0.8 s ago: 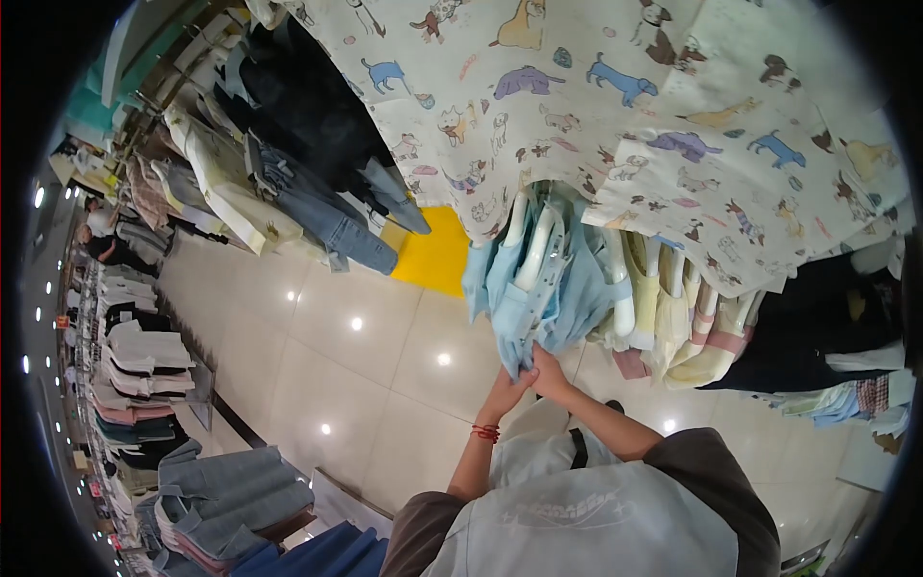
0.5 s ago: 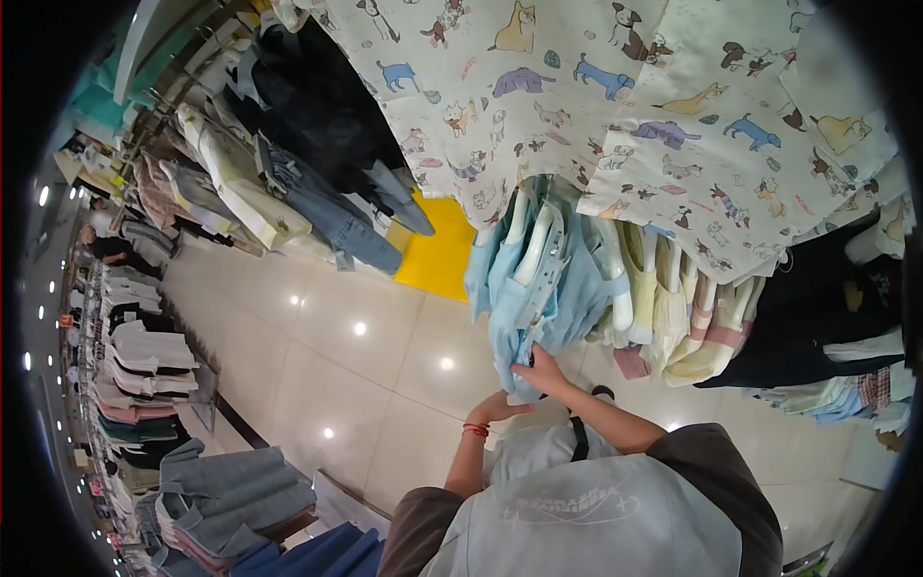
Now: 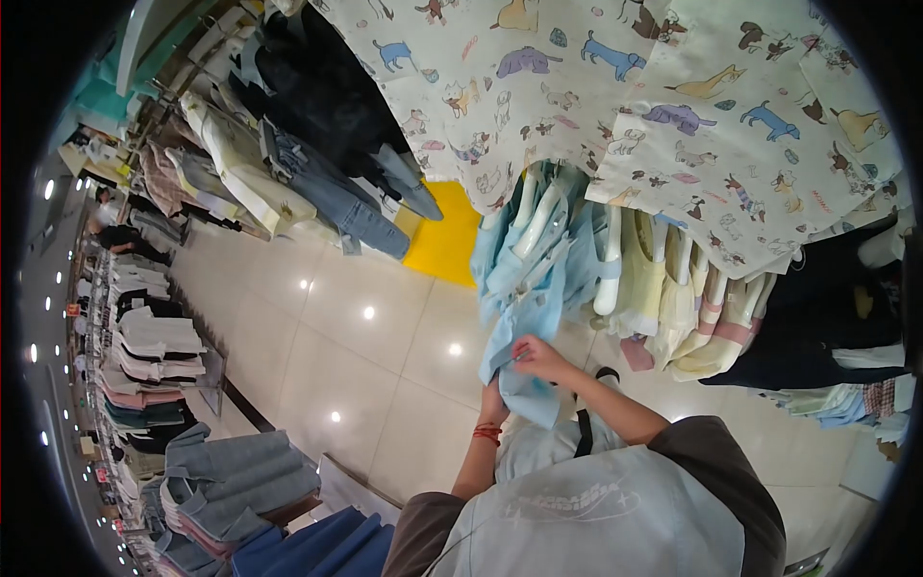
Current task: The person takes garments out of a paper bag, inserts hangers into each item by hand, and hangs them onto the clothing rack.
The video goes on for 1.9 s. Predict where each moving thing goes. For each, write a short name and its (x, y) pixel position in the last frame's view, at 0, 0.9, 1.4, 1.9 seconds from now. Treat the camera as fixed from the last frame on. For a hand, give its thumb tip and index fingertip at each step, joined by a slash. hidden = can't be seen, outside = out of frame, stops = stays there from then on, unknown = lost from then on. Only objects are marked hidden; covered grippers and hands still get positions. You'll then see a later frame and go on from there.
light blue shorts on a clip hanger: (526, 329) (523, 338) (546, 349) (554, 352)
left hand: (501, 367)/(510, 360) (452, 394)/(466, 388) (497, 406)/(494, 397) (472, 421)/(475, 416)
right hand: (515, 362)/(517, 344) (572, 359)/(570, 359) (602, 382)/(596, 374) (618, 388)/(616, 380)

